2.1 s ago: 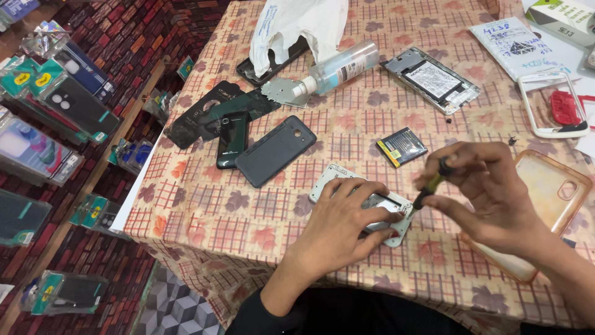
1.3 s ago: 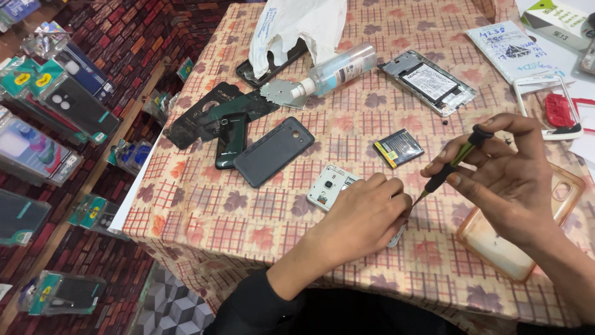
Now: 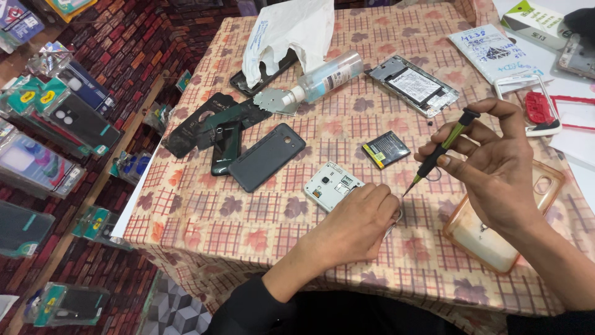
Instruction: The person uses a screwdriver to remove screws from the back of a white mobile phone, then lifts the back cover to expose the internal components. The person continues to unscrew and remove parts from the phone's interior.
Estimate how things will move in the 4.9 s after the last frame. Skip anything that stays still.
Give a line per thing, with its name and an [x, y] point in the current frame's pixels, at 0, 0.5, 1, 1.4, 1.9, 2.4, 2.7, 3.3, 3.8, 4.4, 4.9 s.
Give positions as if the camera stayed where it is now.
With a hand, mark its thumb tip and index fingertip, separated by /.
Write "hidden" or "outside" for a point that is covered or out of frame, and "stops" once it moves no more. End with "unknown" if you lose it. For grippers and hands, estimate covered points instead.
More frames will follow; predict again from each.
black and green screwdriver: [441, 149] [432, 162] [414, 177] [416, 178] [413, 188] [416, 191] [415, 188] [419, 179] [430, 168] [509, 110] [482, 124]
left hand: [381, 224]/[390, 211] [380, 225]/[386, 207] [378, 228]/[387, 208] [378, 228]/[388, 209] [379, 227]/[387, 208] [380, 227]/[388, 206] [381, 225]/[388, 206] [382, 224]/[388, 208] [378, 222]/[389, 206] [453, 229]/[447, 217] [458, 242]/[457, 224]
right hand: [440, 158]/[471, 109] [430, 173]/[456, 125] [413, 190]/[431, 145] [413, 193]/[432, 146] [413, 205]/[430, 167] [426, 203]/[440, 175] [426, 201]/[437, 170] [431, 185]/[443, 152] [439, 175]/[460, 137] [521, 124]/[575, 75] [491, 132]/[534, 90]

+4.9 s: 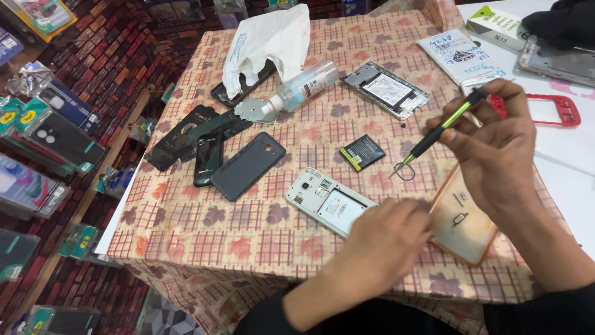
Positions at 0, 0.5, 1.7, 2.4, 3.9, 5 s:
black and green screwdriver: [441, 128] [388, 183] [390, 182] [388, 179] [386, 192] [387, 182]
left hand: [426, 240]/[424, 223] [350, 238]/[359, 210] [352, 241]/[361, 204] [352, 242]/[362, 204] [352, 241]/[361, 205] [359, 241]/[362, 202]
right hand: [449, 135]/[482, 96] [390, 196]/[402, 156] [391, 196]/[405, 154] [390, 190]/[404, 149] [394, 204]/[404, 174] [390, 201]/[398, 159]

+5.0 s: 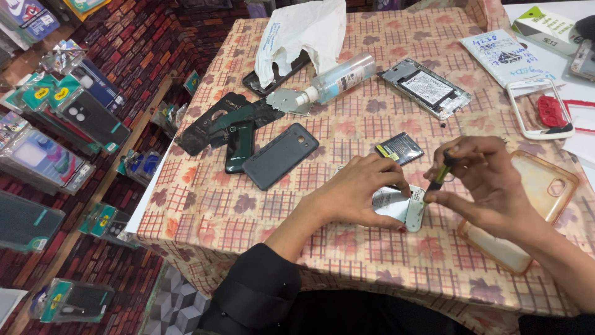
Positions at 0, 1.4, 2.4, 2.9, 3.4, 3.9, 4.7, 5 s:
black and green screwdriver: [439, 177] [458, 162] [486, 148] [497, 143] [466, 162] [446, 173] [446, 182] [445, 182]
left hand: [399, 235]/[402, 197] [408, 219]/[416, 207] [415, 210]/[422, 199] [428, 210]/[426, 198] [420, 218]/[420, 196] [410, 238]/[417, 196] stops
right hand: [438, 197]/[456, 154] [462, 174]/[484, 130] [486, 162]/[525, 107] [493, 156]/[536, 106] [468, 177]/[493, 127] [447, 189]/[466, 146] [453, 190]/[465, 162] [454, 193]/[468, 163]

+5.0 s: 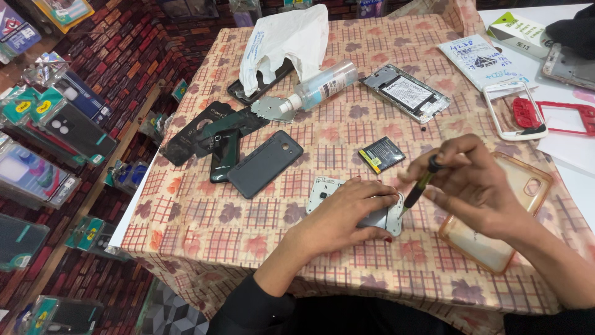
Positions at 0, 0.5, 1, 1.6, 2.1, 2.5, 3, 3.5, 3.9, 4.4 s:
black and green screwdriver: [421, 185] [416, 185] [426, 173] [455, 152] [488, 121] [482, 124] [428, 179] [419, 187] [412, 200] [419, 199]
left hand: [390, 244]/[394, 201] [390, 243]/[395, 201] [388, 224]/[395, 209] [391, 216]/[399, 203] [459, 240]/[466, 219] [482, 238]/[483, 223] [381, 239]/[383, 200] [384, 237]/[388, 202] [382, 237]/[385, 203] [382, 238]/[384, 205]
right hand: [430, 196]/[441, 167] [424, 208]/[432, 166] [431, 186]/[448, 148] [455, 163]/[486, 115] [490, 133]/[535, 87] [479, 140]/[528, 86] [423, 196]/[442, 148] [417, 210]/[434, 166] [419, 217]/[419, 183] [420, 223]/[439, 186]

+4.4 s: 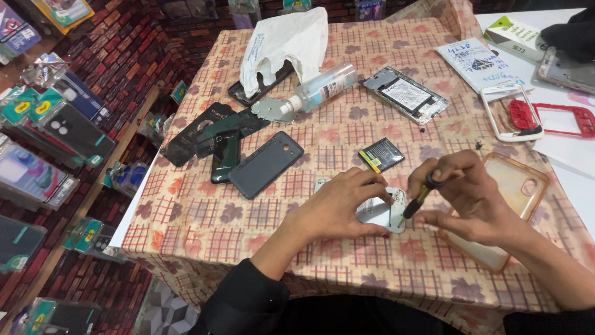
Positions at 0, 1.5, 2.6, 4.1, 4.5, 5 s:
black and green screwdriver: [420, 196] [423, 200] [437, 177] [430, 190] [423, 192] [422, 192]
left hand: [384, 236]/[385, 203] [387, 241]/[386, 205] [394, 231]/[396, 220] [393, 231]/[393, 210] stops
right hand: [422, 220]/[440, 183] [421, 215]/[439, 181] [446, 184]/[462, 146] [439, 202]/[449, 166] [430, 204]/[440, 169] [430, 205]/[440, 170]

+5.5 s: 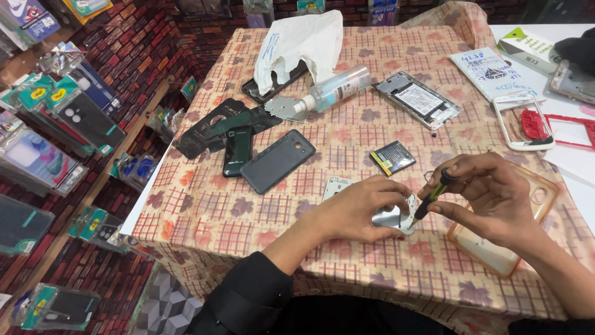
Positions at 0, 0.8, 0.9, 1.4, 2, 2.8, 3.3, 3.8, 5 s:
black and green screwdriver: [433, 194] [435, 193] [435, 193] [429, 199] [433, 196] [495, 175] [514, 171] [528, 158] [392, 163]
white phone with open back: [370, 206] [369, 206] [369, 206] [368, 206] [369, 206] [368, 200] [368, 200] [371, 203] [385, 211]
left hand: [398, 236]/[403, 215] [398, 237]/[402, 216] [398, 237]/[402, 216] [396, 237]/[403, 216] [398, 237]/[402, 216] [450, 214]/[456, 200] [482, 226]/[482, 220] [383, 229]/[408, 185] [364, 190]/[372, 186]
right hand: [439, 207]/[451, 173] [441, 205]/[453, 170] [441, 205]/[453, 171] [437, 215]/[444, 182] [442, 204]/[455, 172] [502, 183]/[506, 148] [521, 175]/[536, 136] [532, 160]/[569, 118] [395, 163]/[412, 133]

